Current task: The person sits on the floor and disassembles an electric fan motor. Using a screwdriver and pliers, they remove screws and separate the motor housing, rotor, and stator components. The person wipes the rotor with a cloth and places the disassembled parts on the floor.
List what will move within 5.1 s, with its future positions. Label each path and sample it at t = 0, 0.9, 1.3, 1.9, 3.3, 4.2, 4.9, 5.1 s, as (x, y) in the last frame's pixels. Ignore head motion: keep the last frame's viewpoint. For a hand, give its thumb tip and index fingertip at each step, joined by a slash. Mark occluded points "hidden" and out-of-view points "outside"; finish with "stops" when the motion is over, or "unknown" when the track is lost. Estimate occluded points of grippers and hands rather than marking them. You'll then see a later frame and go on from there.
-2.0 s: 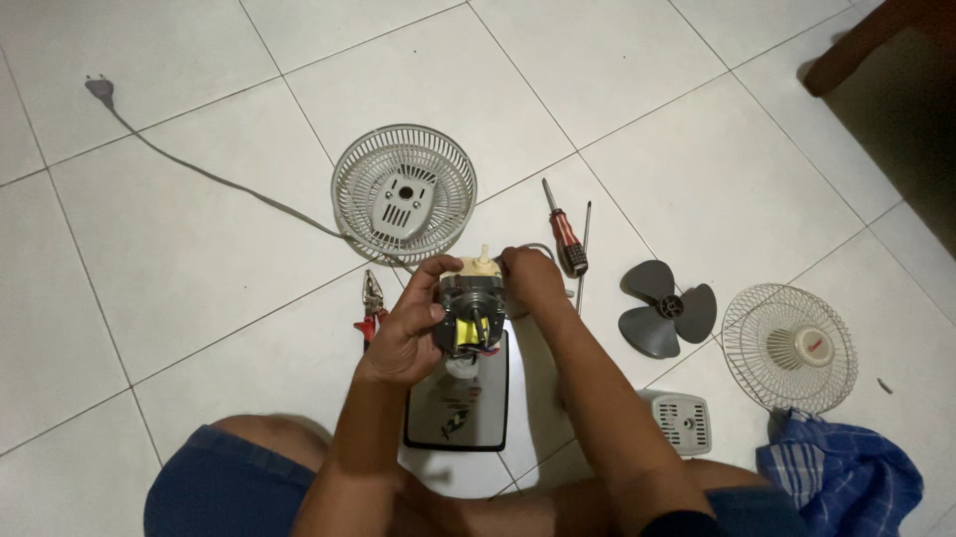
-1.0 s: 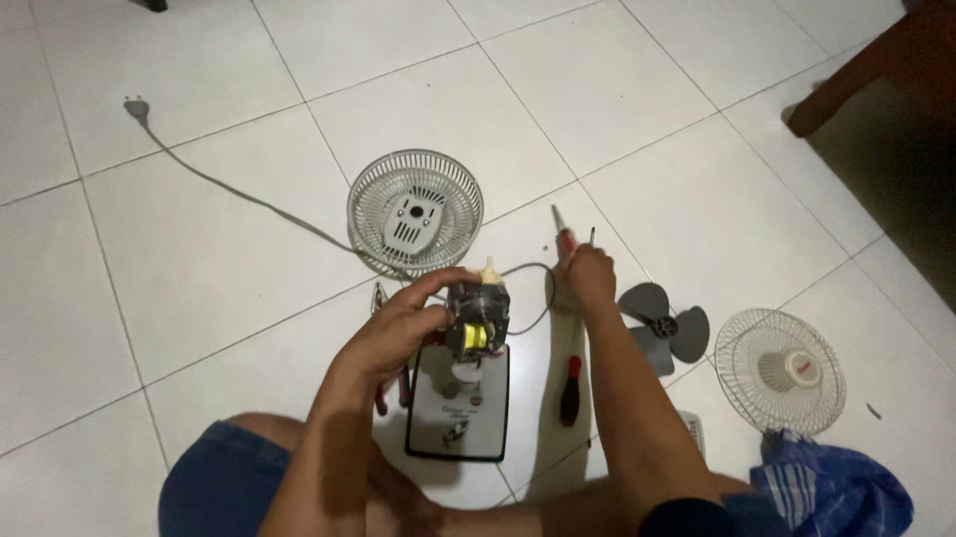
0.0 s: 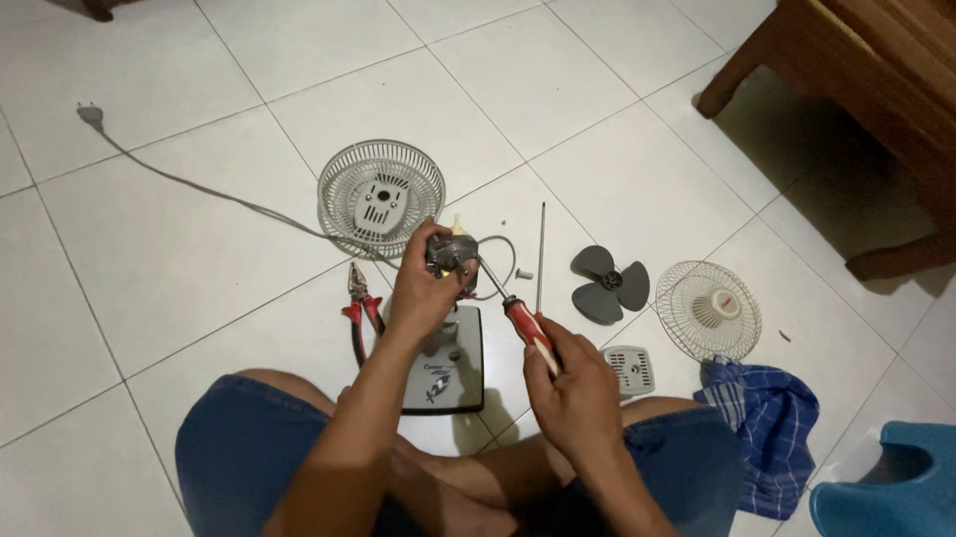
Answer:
screwdriver with stars-and-stripes handle: (523, 321) (524, 294) (508, 289) (506, 287) (526, 288) stops
right hand: (530, 348)/(539, 316) (543, 302)/(532, 314) (520, 317)/(528, 297) (505, 311)/(528, 271) (532, 311)/(591, 252) (547, 321)/(570, 249) (533, 320)/(561, 265) (540, 308)/(573, 284)

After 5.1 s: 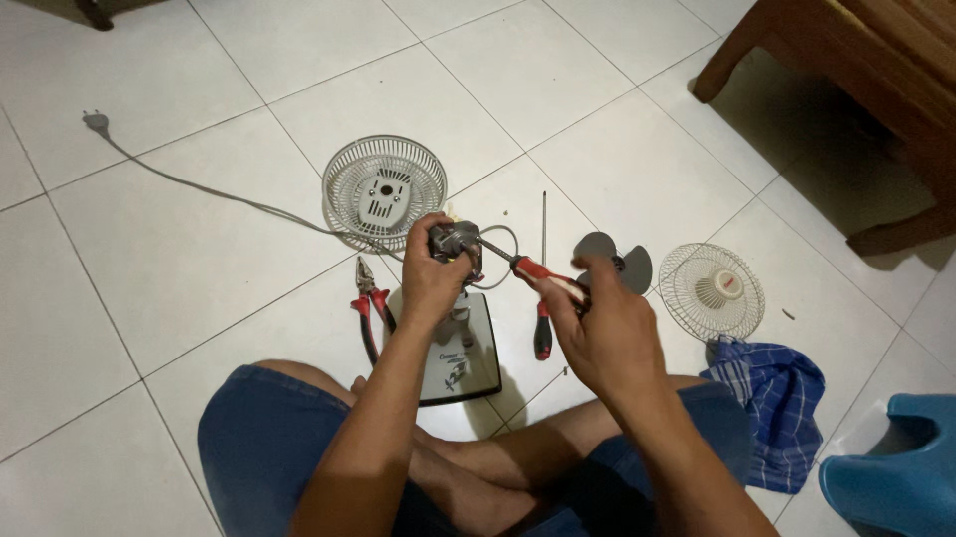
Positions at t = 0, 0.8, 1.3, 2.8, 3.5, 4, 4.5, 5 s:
screwdriver with stars-and-stripes handle: (533, 272) (500, 308) (493, 296) (479, 289) (469, 291) (482, 290) (483, 285) (492, 283)
right hand: (546, 288)/(577, 264) (515, 347)/(543, 315) (505, 325)/(531, 305) (470, 310)/(514, 316) (465, 339)/(490, 312) (466, 325)/(529, 267) (483, 324)/(511, 296) (487, 320)/(535, 244)

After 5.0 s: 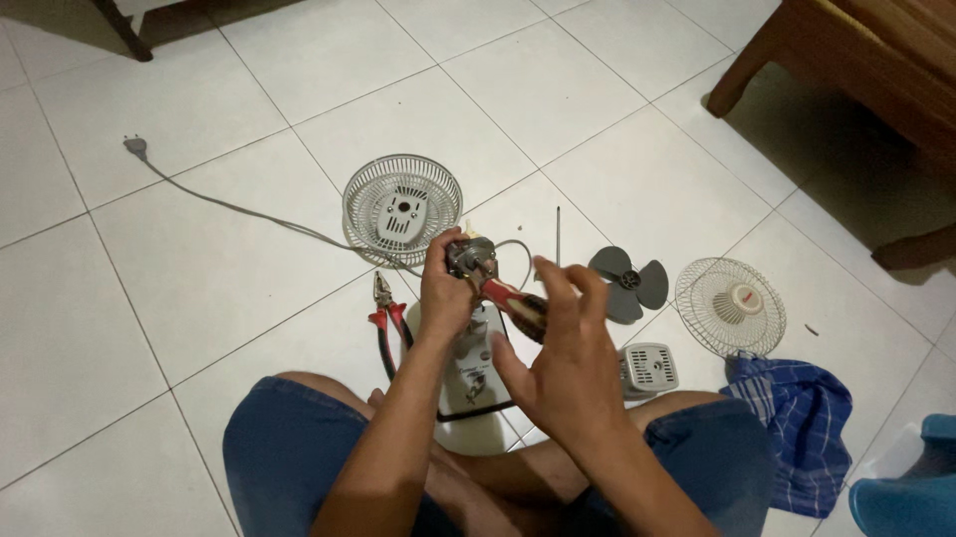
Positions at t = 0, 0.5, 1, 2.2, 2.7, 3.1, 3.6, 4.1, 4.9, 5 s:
right hand: (499, 333)/(545, 260) (516, 330)/(558, 306) (503, 336)/(531, 272) (474, 331)/(531, 253) (495, 327)/(536, 260) (506, 314)/(550, 265) (516, 328)/(550, 323) (498, 342)/(521, 299) (512, 350)/(527, 304) (522, 356)/(540, 312)

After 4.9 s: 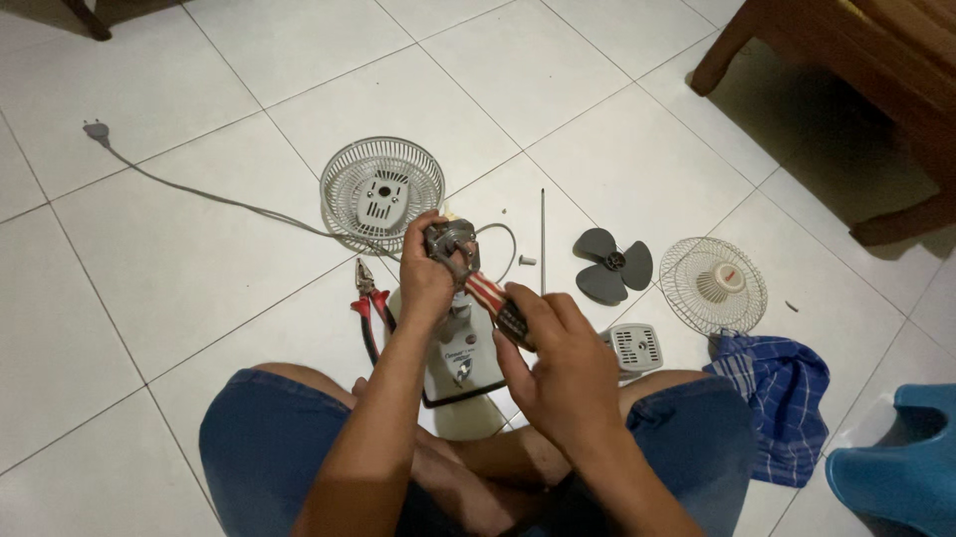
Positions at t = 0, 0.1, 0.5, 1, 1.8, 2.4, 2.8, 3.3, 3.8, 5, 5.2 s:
screwdriver with stars-and-stripes handle: (488, 295) (495, 303) (762, 265) (738, 277) (633, 210) (618, 325) (612, 309) (596, 269) (510, 329) (520, 351) (520, 351)
white wire front fan grille: (714, 286) (714, 286) (714, 286) (708, 258) (629, 190) (607, 182) stops
grey vented motor cover: (632, 349) (632, 349) (632, 349) (632, 349) (632, 349) (609, 342) (603, 326) (591, 305) (608, 304) stops
dark three-blade fan propeller: (614, 263) (614, 263) (614, 263) (614, 263) (614, 263) (614, 263) (603, 262) (592, 243) stops
left hand: (467, 247)/(445, 216) (470, 246)/(444, 218) (466, 246)/(442, 221) (461, 249)/(438, 223) (461, 251)/(436, 224) (468, 248)/(443, 221) (464, 250)/(440, 225) (464, 251)/(439, 225) (467, 257)/(442, 232) (472, 262)/(445, 225) (437, 261)/(424, 212)
right hand: (501, 340)/(515, 293) (511, 346)/(529, 301) (749, 302)/(747, 288) (706, 292)/(733, 303) (624, 235)/(636, 228) (631, 367)/(611, 328) (620, 344)/(612, 307) (589, 283)/(597, 301) (513, 339)/(524, 354) (473, 251)/(472, 222) (457, 275)/(470, 221)

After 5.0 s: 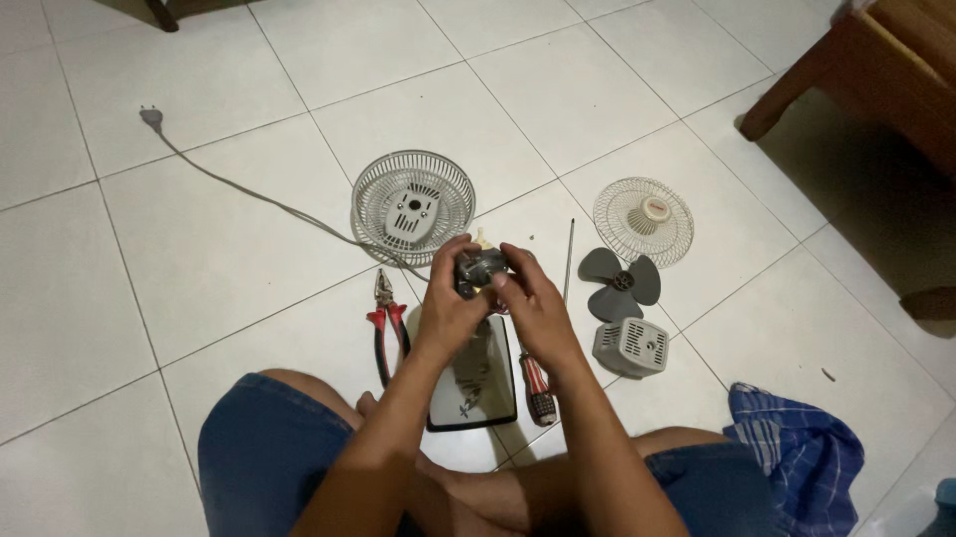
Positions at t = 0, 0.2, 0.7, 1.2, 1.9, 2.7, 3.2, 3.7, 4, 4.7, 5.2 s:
metal fan motor on its base: (480, 272) (480, 274) (489, 277) (490, 281) (493, 287) (495, 290) (495, 290) stops
cream plastic gearbox: (481, 243) (471, 247) (468, 259) (456, 275) (460, 288) (454, 290) (445, 292) (438, 289) (434, 294) (429, 283) (341, 221)
left hand: (496, 288)/(473, 248) (461, 283)/(455, 232) (447, 282)/(422, 242) (449, 275)/(421, 259) (452, 270)/(459, 258) (437, 268)/(450, 255) (425, 270)/(450, 261) (417, 268)/(449, 259) (416, 269)/(454, 259) (405, 261)/(440, 251) (321, 204)/(339, 192)
right hand: (499, 278)/(501, 248) (479, 300)/(499, 247) (461, 278)/(500, 252) (472, 288)/(485, 254) (491, 302)/(495, 266) (497, 298)/(499, 264) (495, 302)/(498, 267) (495, 304)/(497, 268) (498, 306)/(498, 271) stops

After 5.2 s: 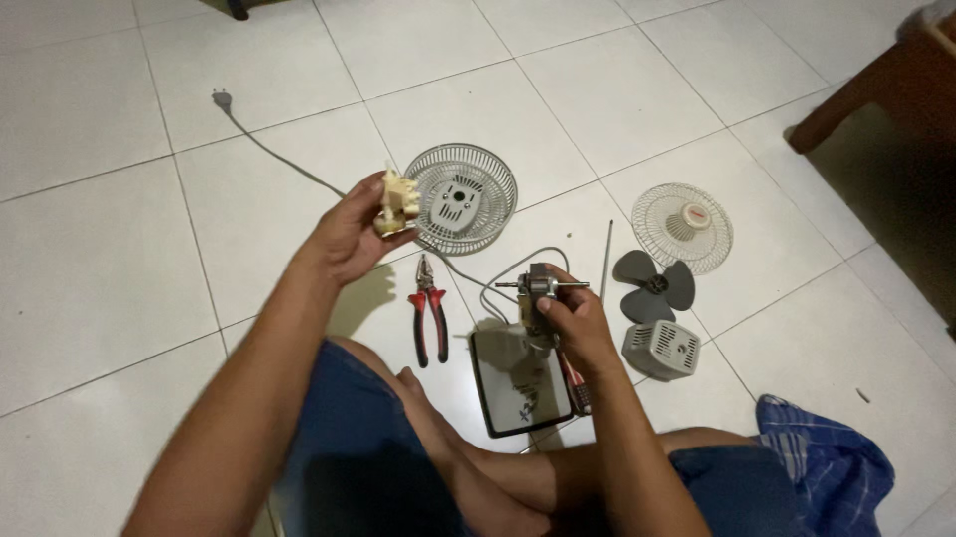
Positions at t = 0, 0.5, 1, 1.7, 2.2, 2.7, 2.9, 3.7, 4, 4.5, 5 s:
cream plastic gearbox: (396, 204) (330, 284) (353, 306) (365, 301) stops
left hand: (379, 186)/(394, 176) (323, 274)/(320, 267) (342, 307)/(342, 295) (507, 283)/(497, 258) (521, 302)/(521, 277) (519, 304)/(509, 263) (519, 305)/(511, 265) (525, 315)/(508, 269) stops
right hand: (543, 303)/(543, 268) (545, 305)/(547, 270) (541, 308)/(546, 274) (539, 304)/(542, 269) (555, 299)/(553, 272) (547, 303)/(552, 275) (548, 302)/(553, 276) (554, 304)/(556, 278) (552, 303)/(556, 272) (541, 323)/(541, 285) (551, 333)/(563, 276)

